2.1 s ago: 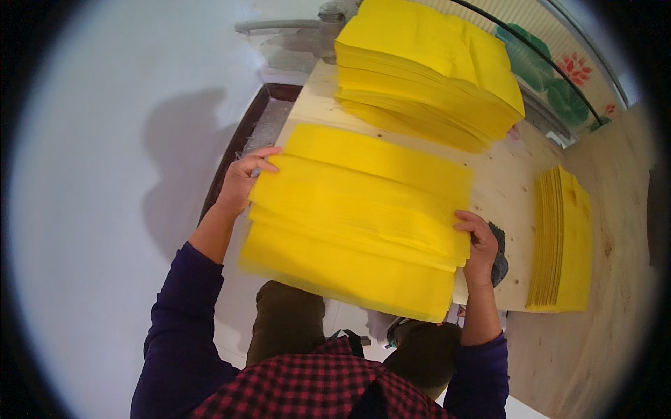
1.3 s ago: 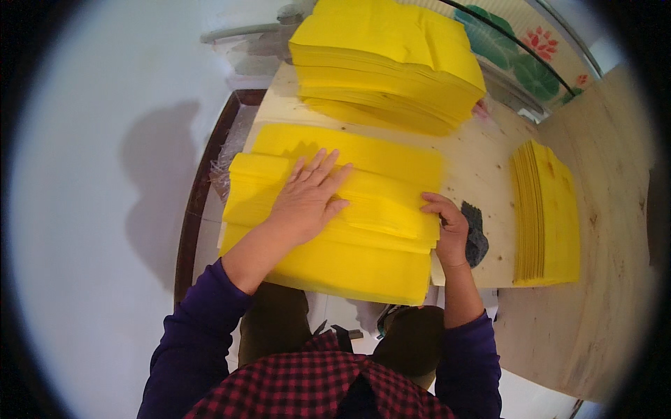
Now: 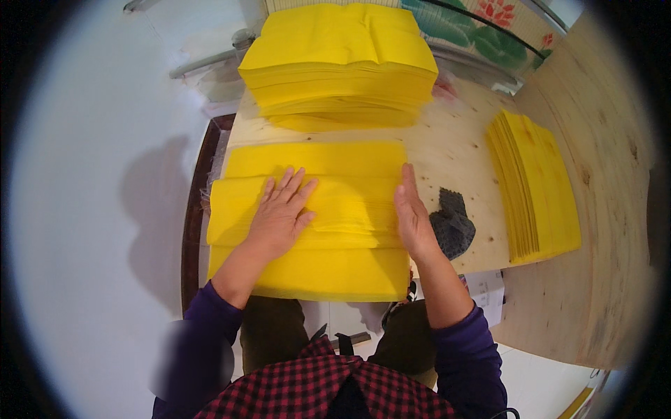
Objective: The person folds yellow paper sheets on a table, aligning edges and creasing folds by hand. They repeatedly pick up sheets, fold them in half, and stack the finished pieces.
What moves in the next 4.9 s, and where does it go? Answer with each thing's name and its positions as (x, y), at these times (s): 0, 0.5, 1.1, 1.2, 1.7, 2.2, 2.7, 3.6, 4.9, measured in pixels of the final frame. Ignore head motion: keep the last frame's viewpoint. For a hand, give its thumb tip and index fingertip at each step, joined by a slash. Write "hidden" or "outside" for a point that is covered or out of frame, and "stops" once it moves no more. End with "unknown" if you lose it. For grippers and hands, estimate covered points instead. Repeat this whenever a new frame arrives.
right hand: (398, 186)/(405, 165) (308, 246)/(333, 194) (316, 227)/(347, 186) (330, 222)/(361, 183) unknown

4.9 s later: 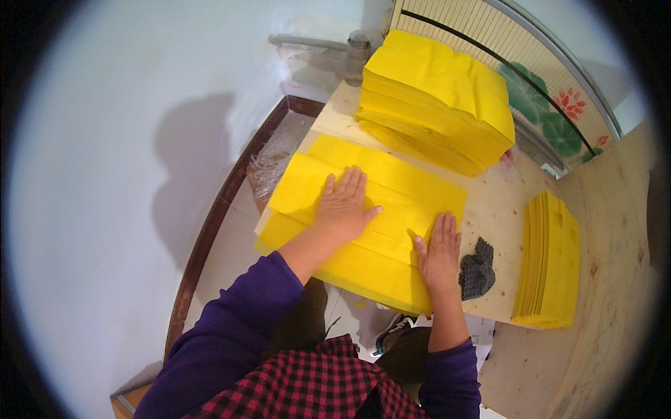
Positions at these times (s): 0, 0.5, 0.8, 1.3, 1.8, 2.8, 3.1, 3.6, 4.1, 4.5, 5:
folded yellow paper bundle: (364, 212) (363, 208) (358, 207) (358, 207) (365, 209) (364, 207) (367, 212) (376, 208) (429, 235) (443, 269) (487, 260)
left hand: (376, 207)/(362, 174) (299, 178)/(272, 160) (407, 200)/(389, 168) (375, 188)/(352, 160) (302, 169)/(278, 150) (285, 179)/(270, 155) (291, 199)/(282, 168) (340, 240)/(347, 228) (395, 239)/(413, 250) (411, 225)/(426, 221) (484, 231)/(486, 221)

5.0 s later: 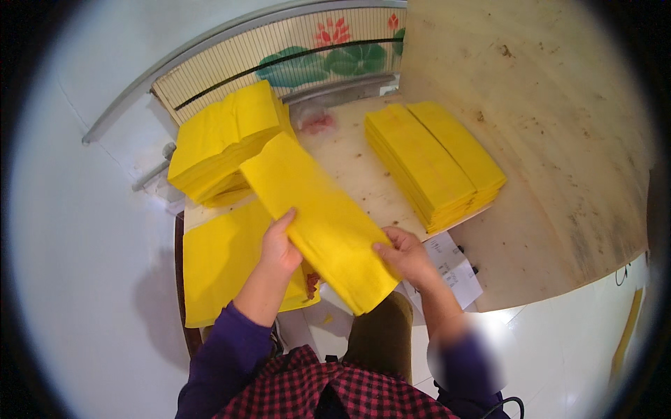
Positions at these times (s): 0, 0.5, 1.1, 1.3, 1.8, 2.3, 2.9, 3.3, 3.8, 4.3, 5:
folded yellow paper bundle: (320, 221) (365, 197) (378, 205) (380, 205) (379, 205) (383, 204) (369, 197) (363, 197) stops
dark gray cloth: (344, 228) (344, 228) (350, 239) (350, 235) (165, 213) (191, 211) stops
left hand: (292, 207)/(297, 197) (345, 178)/(351, 177) (349, 236)/(349, 217) (348, 234)/(347, 223) (163, 215)/(162, 212) (180, 213)/(180, 220) (172, 239)/(174, 238) (173, 258)/(172, 252) (172, 283)/(170, 275) (179, 299)/(178, 291) (182, 310)/(179, 302)
right hand: (373, 247)/(368, 239) (402, 213)/(401, 210) (409, 228)/(410, 222) (411, 231)/(412, 226) (417, 229)/(418, 227) (425, 230)/(425, 229) (406, 219)/(412, 212) (398, 220)/(406, 201) (379, 209)/(388, 191) (403, 253)/(404, 254) (384, 247)/(387, 248)

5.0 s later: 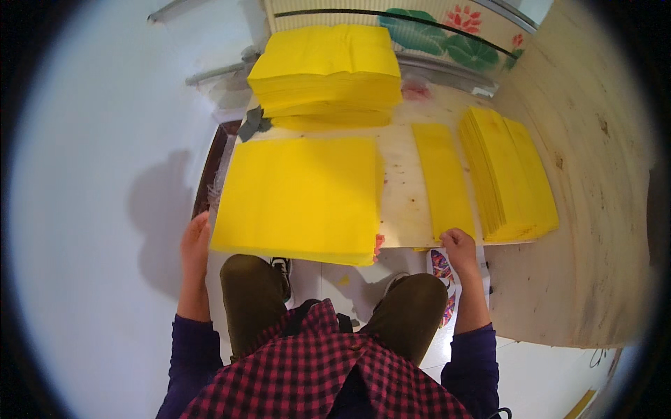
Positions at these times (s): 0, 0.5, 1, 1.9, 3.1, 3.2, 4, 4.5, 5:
left hand: (207, 225)/(206, 215) (225, 217)/(227, 213) (252, 160)/(257, 155) (249, 169)/(255, 163) (248, 184)/(254, 177) (249, 185)/(255, 178) (248, 224)/(250, 214) (247, 224)/(249, 217) (253, 231)/(254, 219)
right hand: (442, 235)/(442, 237) (356, 214)/(354, 210) (369, 173)/(372, 165) (370, 184)/(372, 174) (360, 196)/(362, 186) (360, 197)/(361, 187) (363, 230)/(361, 215) (365, 228)/(363, 217) (391, 239)/(387, 226)

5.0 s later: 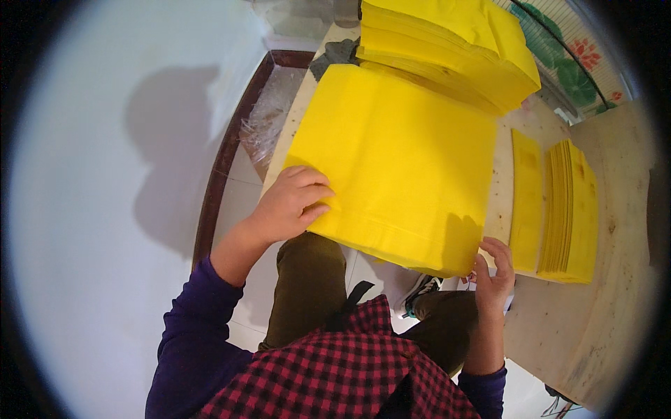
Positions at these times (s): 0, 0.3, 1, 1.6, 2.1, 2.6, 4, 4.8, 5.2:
left hand: (323, 210)/(328, 195) (325, 211)/(328, 198) (375, 227)/(383, 213) (372, 222)/(379, 212) (374, 217)/(378, 210) (391, 234)/(396, 222) (434, 229)/(437, 225) (437, 234)/(440, 230) (437, 228)/(442, 226)
right hand: (479, 258)/(482, 246) (479, 264)/(482, 250) (476, 264)/(481, 252) (481, 268)/(486, 257) (481, 270)/(487, 260) (482, 268)/(487, 260) (474, 262)/(482, 252) (464, 248)/(474, 237) (466, 249)/(471, 244)

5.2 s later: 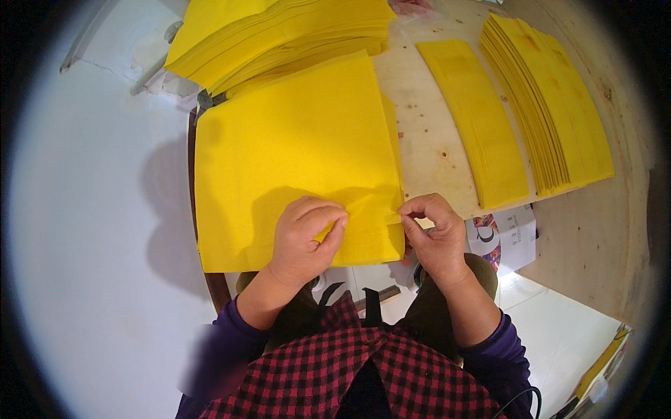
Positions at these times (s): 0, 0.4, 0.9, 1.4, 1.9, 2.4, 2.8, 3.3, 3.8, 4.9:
left hand: (342, 219)/(342, 215) (347, 219)/(348, 214) (357, 231)/(357, 214) (354, 226)/(356, 214) (352, 216)/(351, 209) (348, 213)/(347, 206) (347, 213)/(347, 206) (351, 222)/(354, 212) (351, 227)/(354, 215) (198, 233)/(193, 218)
right hand: (404, 218)/(405, 212) (404, 219)/(404, 213) (405, 223)/(407, 217) (405, 219)/(408, 213) (413, 214)/(411, 204) (403, 208)/(407, 194) (401, 209)/(408, 203) (398, 220)/(405, 209) (400, 222)/(405, 209) (413, 199)/(421, 161)

